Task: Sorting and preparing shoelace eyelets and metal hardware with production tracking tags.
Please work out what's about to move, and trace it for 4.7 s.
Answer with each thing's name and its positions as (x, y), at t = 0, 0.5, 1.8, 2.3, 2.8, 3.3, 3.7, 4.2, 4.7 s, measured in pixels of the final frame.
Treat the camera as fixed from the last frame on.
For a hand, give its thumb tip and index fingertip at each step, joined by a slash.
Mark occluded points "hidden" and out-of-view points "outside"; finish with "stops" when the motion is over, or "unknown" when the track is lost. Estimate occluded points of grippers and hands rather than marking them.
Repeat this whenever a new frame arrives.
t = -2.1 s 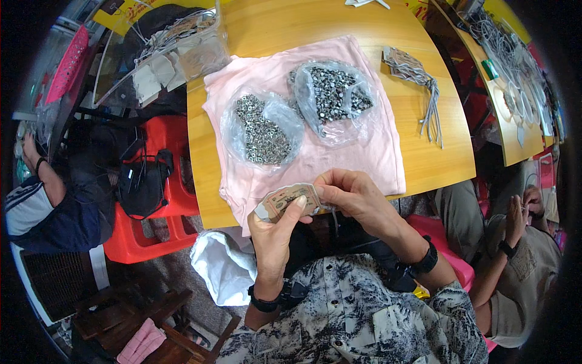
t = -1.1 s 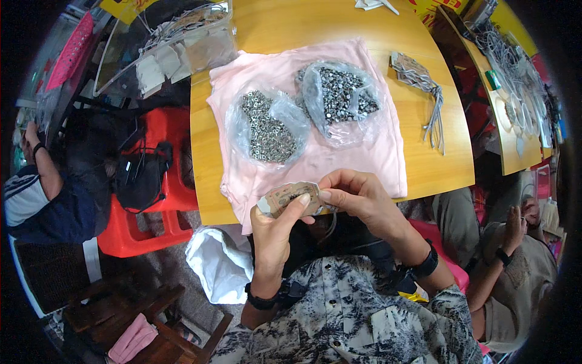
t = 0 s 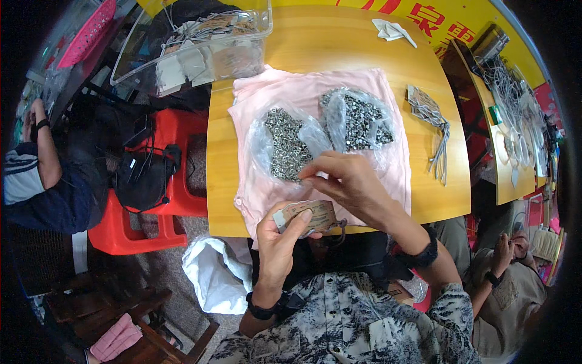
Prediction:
brown printed tag with grey cord: (306, 216) (308, 215) (316, 224) (314, 224) (315, 221) (315, 221) (315, 221) (317, 227) (319, 226)
left hand: (306, 213)/(307, 205) (308, 211)/(309, 203) (316, 220)/(317, 214) stops
right hand: (310, 184)/(311, 177) (304, 163)/(306, 158) (342, 186)/(348, 180) (349, 181)/(353, 177) (341, 183)/(341, 178) (340, 184)/(340, 179) (334, 182)/(339, 177) (328, 209)/(323, 214) (334, 207)/(327, 213)

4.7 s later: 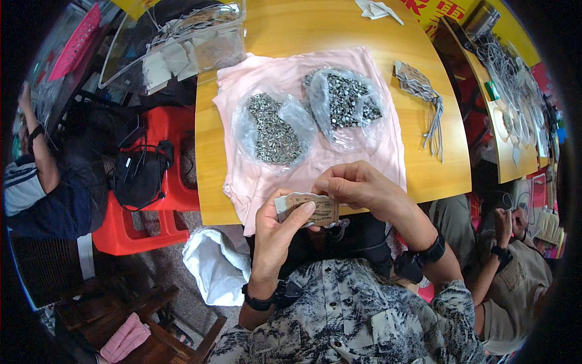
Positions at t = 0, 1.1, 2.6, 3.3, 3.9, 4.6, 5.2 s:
brown printed tag with grey cord: (309, 208) (308, 199) (321, 213) (333, 215) (332, 212) (327, 203) (329, 184)
left hand: (310, 204)/(306, 198) (307, 196)/(308, 188) (312, 206)/(314, 199) (318, 207)/(326, 203) (318, 204)/(325, 202) (310, 195)/(319, 193) (310, 194)/(301, 175)
right hand: (322, 188)/(317, 195) (287, 153)/(287, 146) (342, 161)/(344, 158) (324, 195)/(321, 198) (327, 186)/(323, 196) (341, 180)/(332, 189) (353, 188)/(351, 175)

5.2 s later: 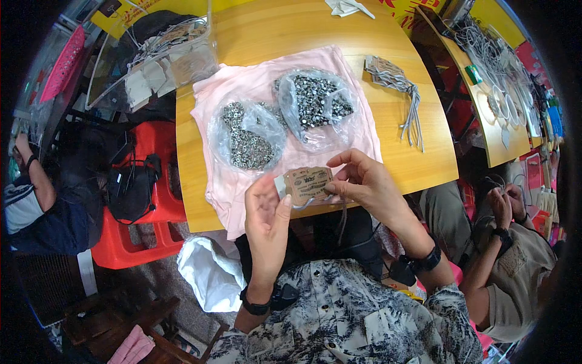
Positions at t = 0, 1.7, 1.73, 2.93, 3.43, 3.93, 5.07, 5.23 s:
left hand: (286, 195)/(277, 178) (319, 210)/(326, 187) (319, 210)/(326, 188) (318, 208)/(331, 184) (321, 211)/(332, 187) (323, 211)/(331, 186) (316, 207)/(330, 183) (314, 207)/(330, 183)
right hand: (329, 187)/(328, 173) (314, 147)/(313, 139) (314, 146)/(313, 139) (339, 177)/(337, 171) (339, 176)/(343, 171) (330, 157)/(330, 150) (327, 124)/(324, 121) (325, 122)/(323, 120)

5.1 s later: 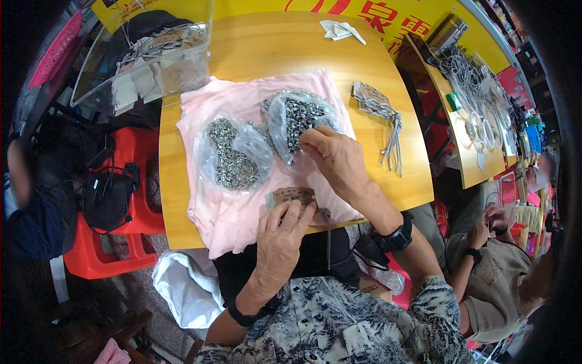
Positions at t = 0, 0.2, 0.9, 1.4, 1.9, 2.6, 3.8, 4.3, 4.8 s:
left hand: (297, 228)/(312, 205) (295, 227)/(312, 205) (297, 227)/(312, 205) (297, 228)/(312, 206) (293, 230)/(305, 207) (300, 233)/(305, 208) (301, 236)/(306, 213) (293, 233)/(305, 211) (293, 234)/(299, 213)
right hand: (312, 148)/(309, 144) (310, 145)/(308, 143) (309, 146)/(311, 143) (308, 144)/(309, 141) (306, 191)/(305, 186) (306, 193)/(304, 188) (304, 190)/(308, 187) (306, 166)/(305, 161) (302, 179)/(304, 173)

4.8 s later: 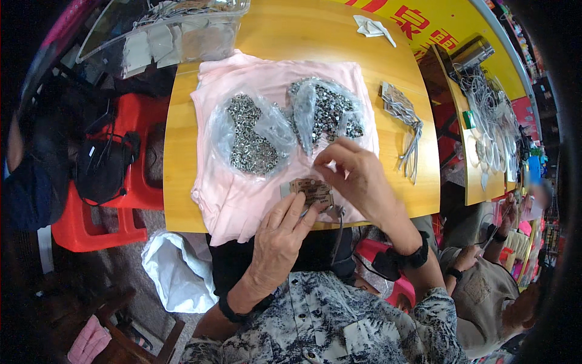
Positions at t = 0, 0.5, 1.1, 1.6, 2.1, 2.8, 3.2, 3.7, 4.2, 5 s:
brown printed tag with grey cord: (309, 191) (301, 193) (299, 194) (299, 193) (299, 192) (299, 192) (302, 195) (305, 195) (312, 197) (396, 102)
right hand: (321, 171)/(324, 166) (303, 185)/(307, 181) (301, 184)/(303, 181) (303, 187)/(304, 184) (304, 187)/(307, 181) (306, 189)/(304, 183) (305, 185)/(305, 180) (304, 181)/(310, 177) (300, 182)/(304, 179) (416, 128)/(419, 128)

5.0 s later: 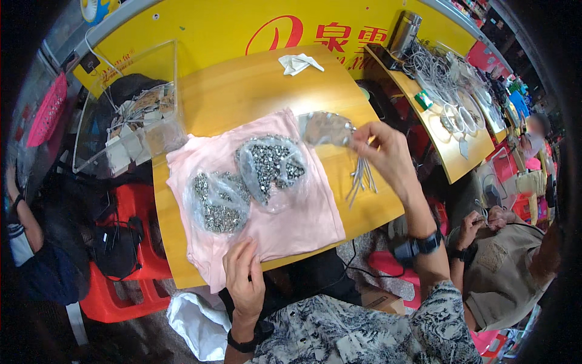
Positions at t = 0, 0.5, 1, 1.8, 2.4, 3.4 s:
brown printed tag with grey cord: (327, 128) (332, 116) hidden hidden hidden hidden
stack of brown tags with grey cords: hidden (335, 128) (347, 145) (166, 316) (217, 317) hidden
left hand: (254, 258)/(251, 244) (256, 254)/(258, 242) (341, 205)/(345, 196) (169, 320)/(171, 305) (208, 310)/(205, 313) (208, 267)/(211, 258)
right hand: (354, 143)/(359, 141) (350, 141)/(356, 120) (361, 166)/(366, 143) outside outside (414, 185)/(313, 282)

